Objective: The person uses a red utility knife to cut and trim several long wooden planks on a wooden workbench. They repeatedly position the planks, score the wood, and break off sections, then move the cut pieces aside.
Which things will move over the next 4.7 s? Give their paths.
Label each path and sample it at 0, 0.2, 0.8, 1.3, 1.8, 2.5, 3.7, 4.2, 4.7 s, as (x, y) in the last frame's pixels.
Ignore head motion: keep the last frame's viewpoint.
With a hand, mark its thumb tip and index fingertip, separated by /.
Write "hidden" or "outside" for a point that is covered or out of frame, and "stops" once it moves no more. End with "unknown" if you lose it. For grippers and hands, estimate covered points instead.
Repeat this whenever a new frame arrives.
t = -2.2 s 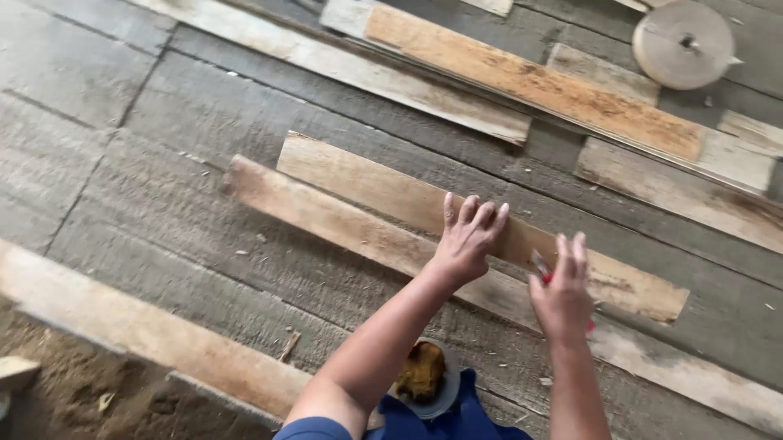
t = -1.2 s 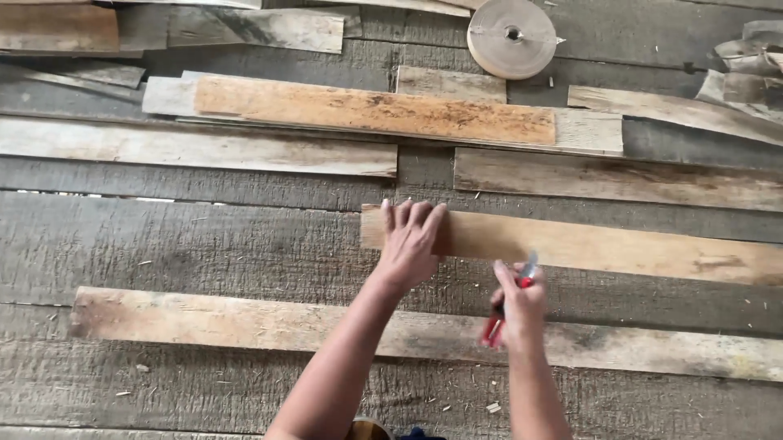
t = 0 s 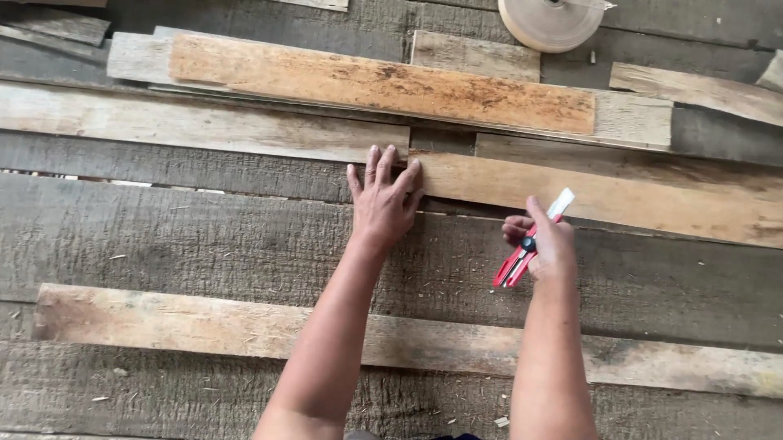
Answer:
tan wooden veneer strip: (609, 200) (613, 202) (605, 201) (603, 199) (607, 191) (607, 191) (601, 193) (602, 188) (621, 253)
red utility knife: (529, 244) (525, 250) (511, 256) (514, 254) (514, 245) (488, 232) (486, 258) (469, 260) (449, 351)
left hand: (422, 196)/(418, 164) (419, 198)/(421, 168) (451, 203)/(452, 175) (450, 201)/(449, 171) (446, 205)/(455, 172) (455, 199)/(456, 170) (451, 196)/(457, 169) (453, 200)/(460, 158) (429, 276)/(443, 223)
right hand: (534, 196)/(532, 217) (531, 208)/(542, 215) (504, 211)/(513, 219) (523, 216)/(534, 217) (525, 205)/(524, 199) (477, 175)/(487, 180) (474, 204)/(484, 203) (456, 272)/(467, 254) (434, 370)/(440, 338)

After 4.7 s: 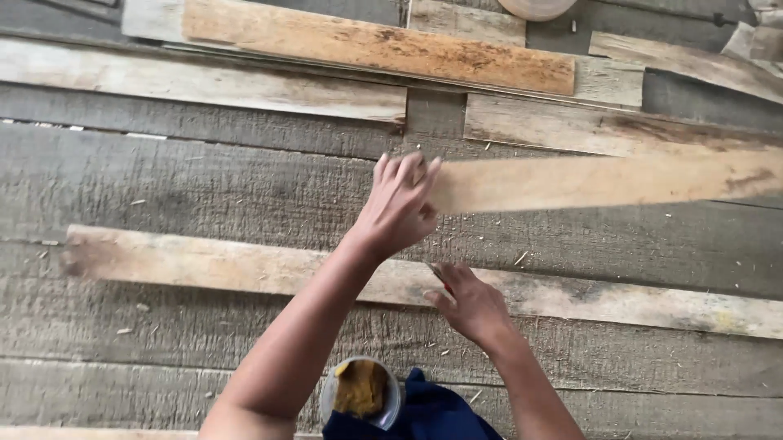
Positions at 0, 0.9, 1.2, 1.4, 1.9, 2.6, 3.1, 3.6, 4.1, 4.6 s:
tan wooden veneer strip: (593, 181) (517, 207) (513, 208) (512, 210) (510, 218) (518, 218) (517, 217) (516, 220) (537, 226) (566, 222)
red utility knife: (443, 279) (441, 266) (446, 264) (452, 258) (451, 286) (442, 269) (450, 261) (447, 285) (440, 306) (433, 326)
left hand: (425, 213)/(438, 162) (399, 239)/(384, 196) (400, 238)/(388, 196) (399, 236)/(388, 194) (404, 238)/(389, 194) (399, 236)/(389, 195) (400, 237)/(389, 195) (400, 239)/(389, 196) (397, 239)/(383, 200) (379, 233)/(370, 204)
right hand: (430, 294)/(435, 269) (402, 221)/(414, 224) (401, 221)/(413, 220) (402, 220)/(415, 214) (394, 253)/(409, 252) (401, 224)/(415, 224) (406, 221)/(420, 217) (399, 249)/(415, 243) (401, 317)/(420, 295) (412, 245)/(422, 219)

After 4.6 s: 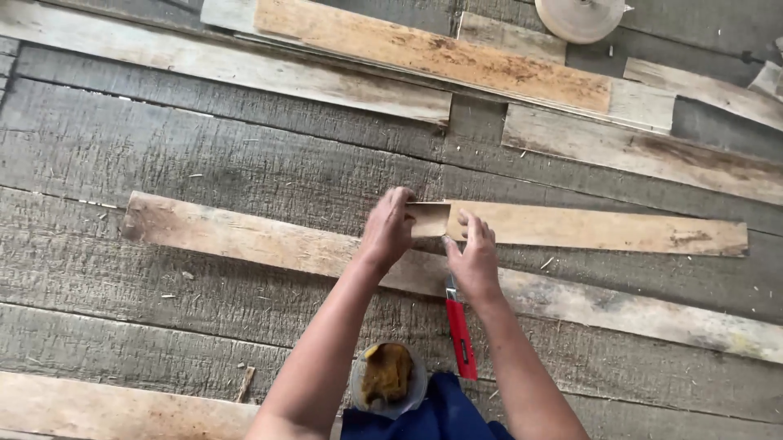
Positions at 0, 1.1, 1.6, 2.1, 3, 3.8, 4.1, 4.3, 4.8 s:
tan wooden veneer strip: (597, 230) (595, 229) (595, 229) (595, 229) (595, 229) (595, 229) (595, 229) (600, 241) (614, 250)
small rectangular veneer piece: (427, 219) (459, 182) (457, 163) (478, 141) (478, 115) stops
left hand: (415, 228)/(410, 199) (422, 175)/(422, 158) (438, 169)/(424, 144) (437, 143)/(443, 117) (452, 131)/(453, 108) (428, 183)/(439, 166) (389, 270)/(400, 258) (384, 312)/(392, 299) (421, 405)/(430, 395)
right hand: (447, 241)/(458, 217) (489, 203)/(500, 186) (479, 193)/(491, 188) (504, 151)/(513, 140) (493, 145)/(501, 120) (515, 225)/(510, 202) (522, 254)/(515, 205) (510, 246)/(511, 211) (528, 230)/(524, 221)

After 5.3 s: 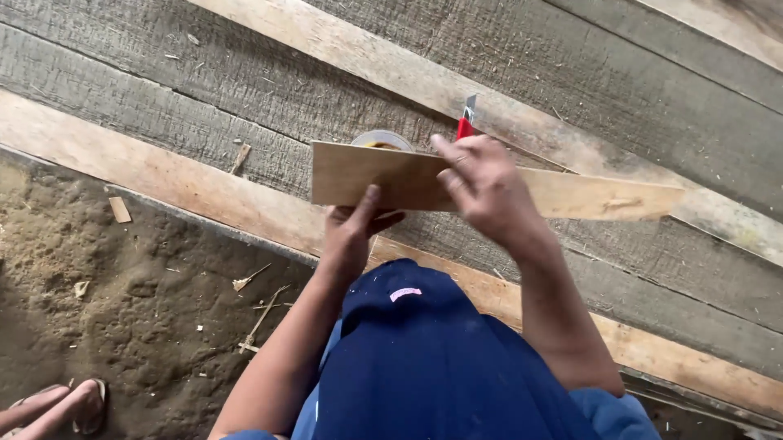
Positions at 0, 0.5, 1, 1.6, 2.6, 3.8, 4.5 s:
tan wooden veneer strip: (495, 187) (399, 270) (247, 239) outside outside outside outside
red utility knife: (466, 123) (461, 140) (277, 235) outside outside outside outside
left hand: (375, 187)/(381, 187) (277, 238)/(290, 243) (120, 213)/(146, 213) outside outside outside outside
right hand: (450, 172)/(438, 142) (459, 164)/(476, 148) (277, 262)/(268, 234) outside outside outside outside

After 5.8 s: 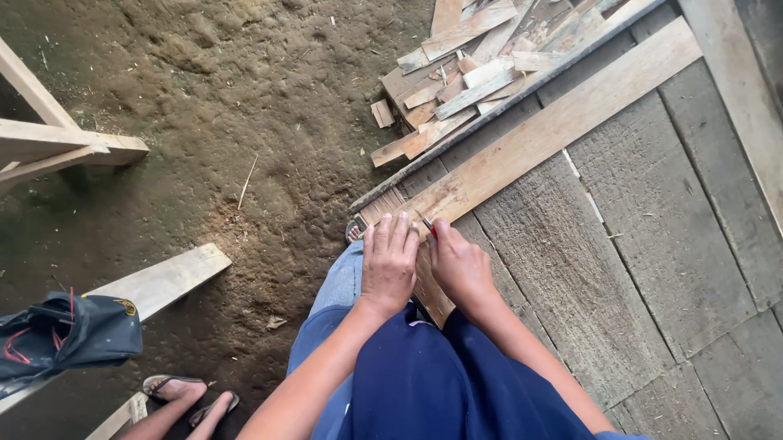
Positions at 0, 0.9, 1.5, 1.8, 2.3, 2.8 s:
tan wooden veneer strip: (544, 134) (547, 131) (550, 133) (549, 134) (546, 144) (646, 248)
red utility knife: (434, 231) (426, 227) (436, 239) (439, 244) (457, 264) (568, 317)
left hand: (409, 253)/(414, 227) (411, 245)/(417, 227) (415, 247)/(416, 227) (416, 247)/(415, 227) (418, 248)/(417, 228) (466, 283)/(479, 261)
right hand: (431, 239)/(434, 231) (431, 238)/(437, 238) (444, 254)/(447, 255) (448, 258)/(449, 260) (456, 269)/(461, 267) (570, 303)/(567, 301)

